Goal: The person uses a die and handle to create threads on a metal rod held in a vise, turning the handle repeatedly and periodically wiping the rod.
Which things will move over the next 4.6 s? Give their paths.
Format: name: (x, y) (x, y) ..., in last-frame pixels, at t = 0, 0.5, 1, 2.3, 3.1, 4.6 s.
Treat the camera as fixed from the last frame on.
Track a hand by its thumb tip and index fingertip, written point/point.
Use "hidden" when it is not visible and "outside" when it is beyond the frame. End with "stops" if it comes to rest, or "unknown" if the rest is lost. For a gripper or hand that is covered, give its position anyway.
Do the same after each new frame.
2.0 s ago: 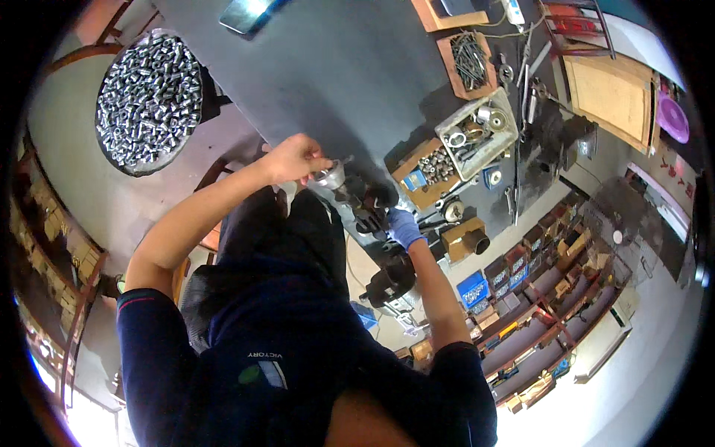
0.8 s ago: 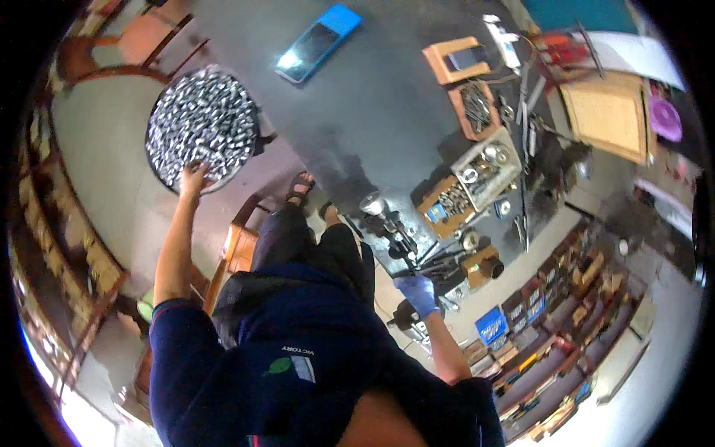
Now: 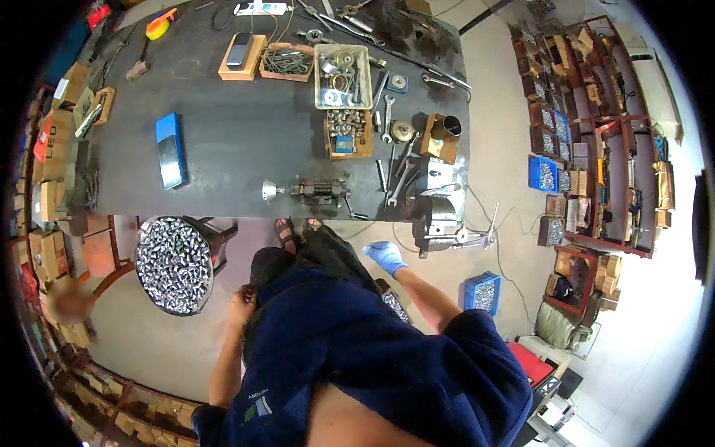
wooden chair with slatted back: (278, 313) (278, 313) (278, 313) (278, 313) (278, 313) (284, 365)
left hand: (254, 294)/(252, 288) (254, 317)/(254, 314) unknown
right hand: (363, 252)/(369, 250) (383, 297)/(379, 304) (367, 309)/(363, 311) (372, 298)/(376, 303) (385, 223)/(396, 222) (388, 245)/(399, 239)

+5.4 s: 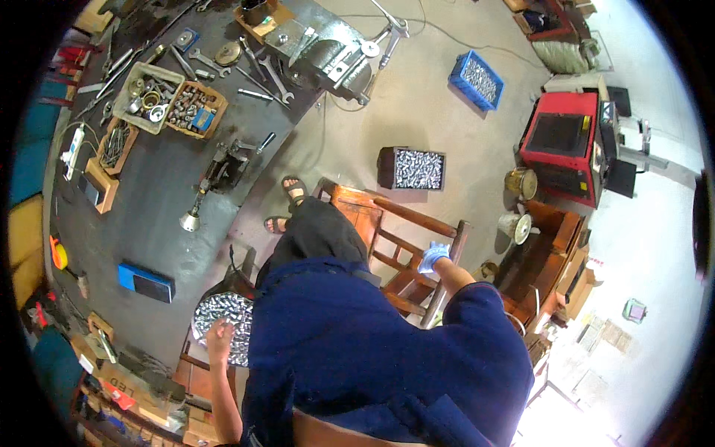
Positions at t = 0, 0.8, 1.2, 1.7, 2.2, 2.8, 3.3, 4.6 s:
wooden chair with slatted back: (391, 246) (397, 253) (406, 256) (409, 247) (389, 241) hidden hidden hidden
blue work glove: hidden hidden hidden hidden hidden hidden (232, 342) (242, 402)
left hand: (230, 325)/(228, 321) (229, 297)/(226, 292) (216, 312)/(215, 309) (268, 323)/(261, 318) (289, 359)/(285, 353) (288, 373)/(286, 369) (230, 382)/(229, 370) (225, 404)/(229, 396)
right hand: (421, 268)/(428, 256) (429, 291)/(431, 283) (438, 302)/(440, 292) (449, 283)/(452, 274) (383, 227)/(391, 230) (241, 274)/(249, 271) (212, 352)/(215, 344) (235, 418)/(230, 421)

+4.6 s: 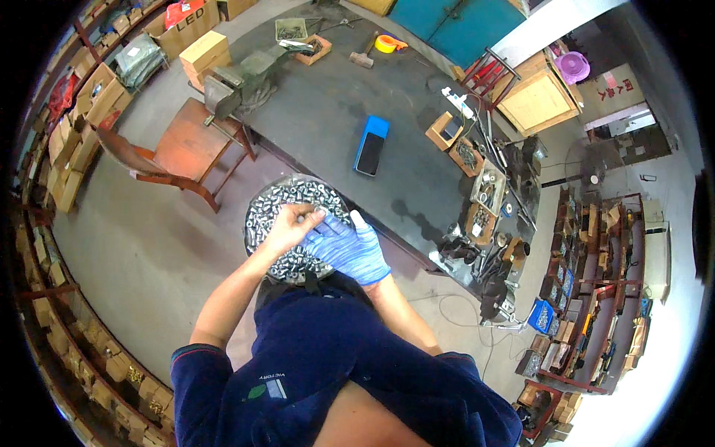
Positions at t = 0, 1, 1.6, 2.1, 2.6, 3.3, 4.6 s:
blue work glove: (346, 248) (283, 157) (406, 218) (480, 212) (486, 227) stops
black smartphone: (370, 154) (370, 154) (370, 154) (370, 154) (370, 154) (364, 158) (376, 203)
left hand: (321, 214)/(316, 220) (268, 146)/(264, 160) (421, 203)/(408, 207) (421, 204)/(413, 203) (332, 251)/(332, 239) (294, 292)/(293, 288) (322, 174)/(347, 180)
right hand: (337, 232)/(315, 216) (392, 258)/(362, 242) (454, 260)/(421, 237) (481, 231)/(481, 222) (454, 195)/(448, 190) (373, 173)/(362, 171) (397, 243)/(381, 239)

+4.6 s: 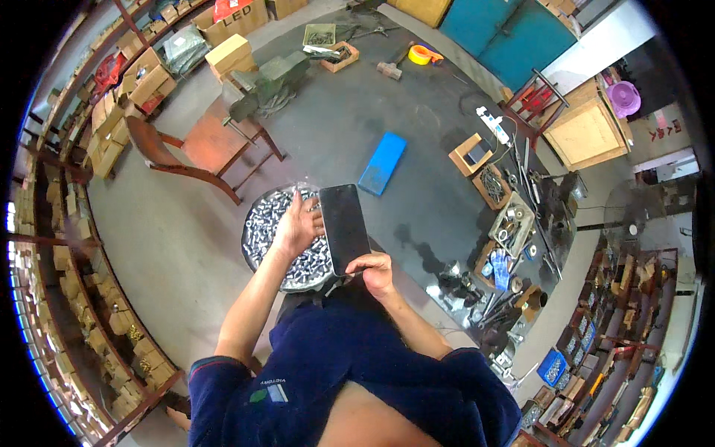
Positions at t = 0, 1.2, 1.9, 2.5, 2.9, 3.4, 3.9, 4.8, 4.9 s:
black smartphone: (344, 229) (374, 324) (444, 309) (405, 290) (424, 306) (426, 307) (376, 367) stops
left hand: (296, 191)/(328, 198) (341, 253)/(361, 257) (324, 304)/(320, 297) (388, 341)/(405, 309) (369, 347)/(380, 341) (366, 349)/(374, 345) (313, 315)/(317, 310) (299, 308)/(300, 303) (300, 308)/(301, 303)
right hand: (362, 275)/(350, 267) (402, 349)/(355, 302) (463, 346)/(415, 275) (430, 320)/(388, 268) (442, 330)/(401, 282) (435, 330)/(407, 290) (369, 382)/(372, 368) (370, 378)/(375, 354) (370, 376)/(375, 353)

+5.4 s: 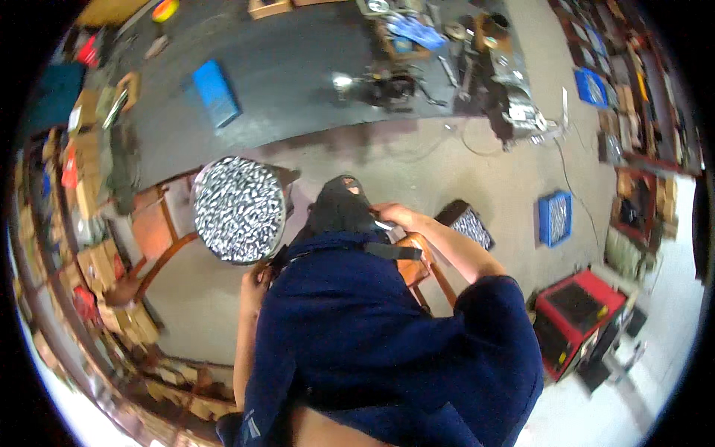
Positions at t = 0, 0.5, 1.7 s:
left hand: (269, 268)/(270, 262) (277, 285)/(276, 281) (240, 261)/(241, 255)
right hand: (380, 218)/(369, 212) (376, 204)/(372, 210) (280, 157)/(277, 159)

